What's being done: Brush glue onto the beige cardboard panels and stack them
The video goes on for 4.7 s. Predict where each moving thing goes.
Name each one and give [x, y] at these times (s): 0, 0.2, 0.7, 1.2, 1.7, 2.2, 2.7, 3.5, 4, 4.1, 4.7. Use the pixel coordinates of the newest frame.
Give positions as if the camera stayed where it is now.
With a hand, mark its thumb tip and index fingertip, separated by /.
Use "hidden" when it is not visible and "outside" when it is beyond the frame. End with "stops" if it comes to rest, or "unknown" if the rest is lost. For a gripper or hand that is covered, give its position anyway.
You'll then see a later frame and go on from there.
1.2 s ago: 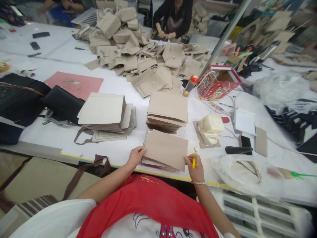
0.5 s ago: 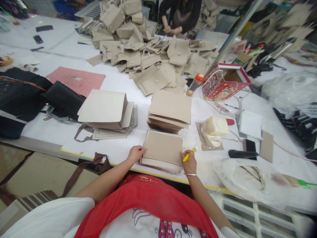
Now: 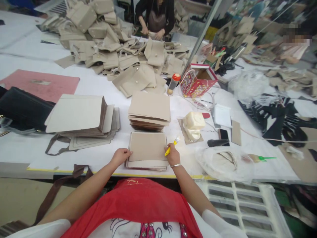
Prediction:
yellow glue brush: [169, 149] [170, 149] [169, 149] [168, 148] [168, 147] [171, 149] [169, 140] [193, 148] [181, 152] [182, 152] [178, 153]
left hand: [132, 152]/[128, 157] [132, 152]/[128, 157] [131, 152]/[129, 156] [131, 152]/[128, 156] [131, 152]/[127, 157] [133, 153]/[128, 150] [145, 160]/[146, 150] [146, 160]/[147, 151] [147, 160]/[148, 151] [147, 160]/[148, 151] [163, 151]/[165, 149]
right hand: [166, 148]/[167, 146] [166, 148]/[167, 146] [165, 148]/[167, 145] [165, 147]/[167, 145] [165, 148]/[168, 146] [165, 149]/[169, 147] [164, 136]/[163, 136] [188, 143]/[186, 142] [179, 153]/[179, 150] [181, 153]/[180, 150] [172, 152]/[172, 149]

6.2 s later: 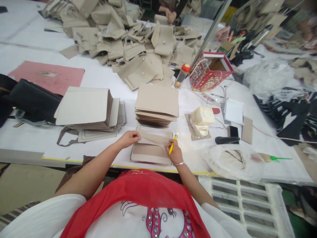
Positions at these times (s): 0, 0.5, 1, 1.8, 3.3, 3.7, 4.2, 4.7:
yellow glue brush: [172, 146] [176, 134] [173, 132] [178, 134] [172, 156] [196, 151] [156, 89] [177, 81]
light grey panel: [83, 106] [83, 106] [83, 106] [83, 106] [147, 146] [154, 149] stops
translucent white strip: [154, 138] [155, 132] [153, 132] [154, 132] hidden hidden hidden hidden
left hand: [141, 138]/[140, 140] [141, 131]/[138, 134] [139, 129]/[138, 132] [138, 129]/[134, 131] [152, 168]/[157, 164] [151, 167]/[155, 159] [168, 126]/[171, 111] [168, 126]/[171, 111]
right hand: [166, 146]/[169, 142] [170, 133]/[174, 130] [167, 131]/[171, 129] [171, 133]/[178, 130] [165, 155]/[168, 149] [189, 147]/[191, 139] [151, 87]/[153, 91] [171, 79]/[172, 83]

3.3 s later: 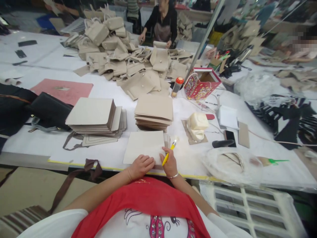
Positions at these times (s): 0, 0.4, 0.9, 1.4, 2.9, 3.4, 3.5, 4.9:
yellow glue brush: [168, 155] [188, 148] [152, 96] [170, 90] [159, 105] [211, 133] [197, 134] [173, 151]
beige cardboard panel: [155, 106] [155, 106] [155, 106] [155, 106] [151, 104] [157, 100] [157, 99] [151, 145]
light grey panel: [145, 147] [149, 162] stops
left hand: [149, 167]/[154, 163] [148, 168]/[152, 159] [163, 127]/[165, 114] [163, 128]/[165, 115] [162, 111]/[164, 110] [156, 110]/[156, 111] [148, 108]/[147, 105] [129, 144]/[130, 148]
right hand: [162, 155]/[164, 149] [182, 145]/[184, 138] [148, 95]/[149, 98] [165, 89]/[166, 92] [154, 105]/[152, 100] [204, 127]/[206, 128] [190, 128]/[193, 128] [167, 150]/[170, 149]

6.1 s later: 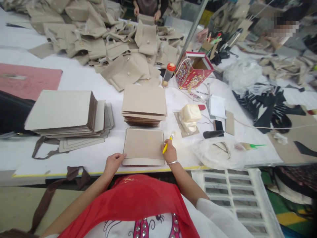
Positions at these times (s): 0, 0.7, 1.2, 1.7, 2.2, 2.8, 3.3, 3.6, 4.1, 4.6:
yellow glue brush: [166, 146] [166, 144] [166, 145] [165, 144] [173, 143] [177, 146] [181, 143] [148, 132] [169, 135] [187, 153]
beige cardboard panel: [144, 144] [143, 145] [144, 145] [142, 145] [147, 145] [153, 143] [144, 146] stops
light grey panel: [143, 162] [143, 162] [143, 162] [143, 162] [143, 162] [154, 159] [149, 162] stops
left hand: [126, 154]/[124, 160] [125, 155]/[123, 160] [126, 155]/[123, 160] [125, 154]/[123, 160] [125, 154]/[118, 155] [148, 158]/[150, 150] [144, 158]/[144, 148] [146, 156]/[146, 146] [147, 155]/[146, 146] [149, 155]/[149, 146]
right hand: [163, 145]/[164, 142] [163, 145]/[164, 142] [163, 145]/[164, 142] [162, 145]/[163, 141] [167, 143]/[172, 139] [173, 146]/[176, 143] [176, 141]/[180, 136] [144, 129]/[142, 130] [165, 133]/[165, 135] [185, 151]/[185, 148]

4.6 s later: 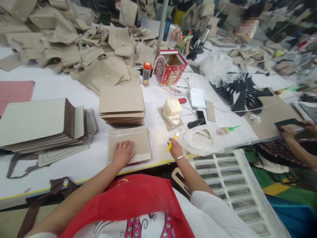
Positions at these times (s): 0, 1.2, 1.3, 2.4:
yellow glue brush: [171, 144] [160, 138] [155, 138] [142, 129]
translucent white strip: [159, 142] [139, 153] [135, 155] [126, 132]
left hand: [134, 152]/[133, 143] [145, 149]/[143, 150] [140, 151]/[138, 151] [111, 133]/[108, 137]
right hand: [169, 142]/[169, 140] [152, 141]/[156, 135] [148, 140]/[151, 135] [138, 129]/[141, 126]

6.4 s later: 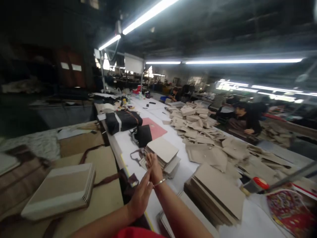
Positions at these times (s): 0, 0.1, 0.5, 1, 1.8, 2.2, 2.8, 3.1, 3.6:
left hand: [152, 186]/[153, 172] [146, 181]/[147, 169] [119, 164]/[135, 157] [133, 171]/[144, 167] [139, 177]/[139, 177] [131, 171]/[130, 176] [113, 206]/[108, 206] [119, 213]/[114, 210] [150, 184]/[150, 184]
right hand: [156, 156]/[150, 153] [148, 161]/[146, 154] [125, 196]/[127, 176] [145, 174]/[145, 176] [144, 175]/[143, 176] [151, 169]/[144, 171] [161, 178]/[154, 180] [156, 191]/[154, 191] [156, 186]/[151, 183]

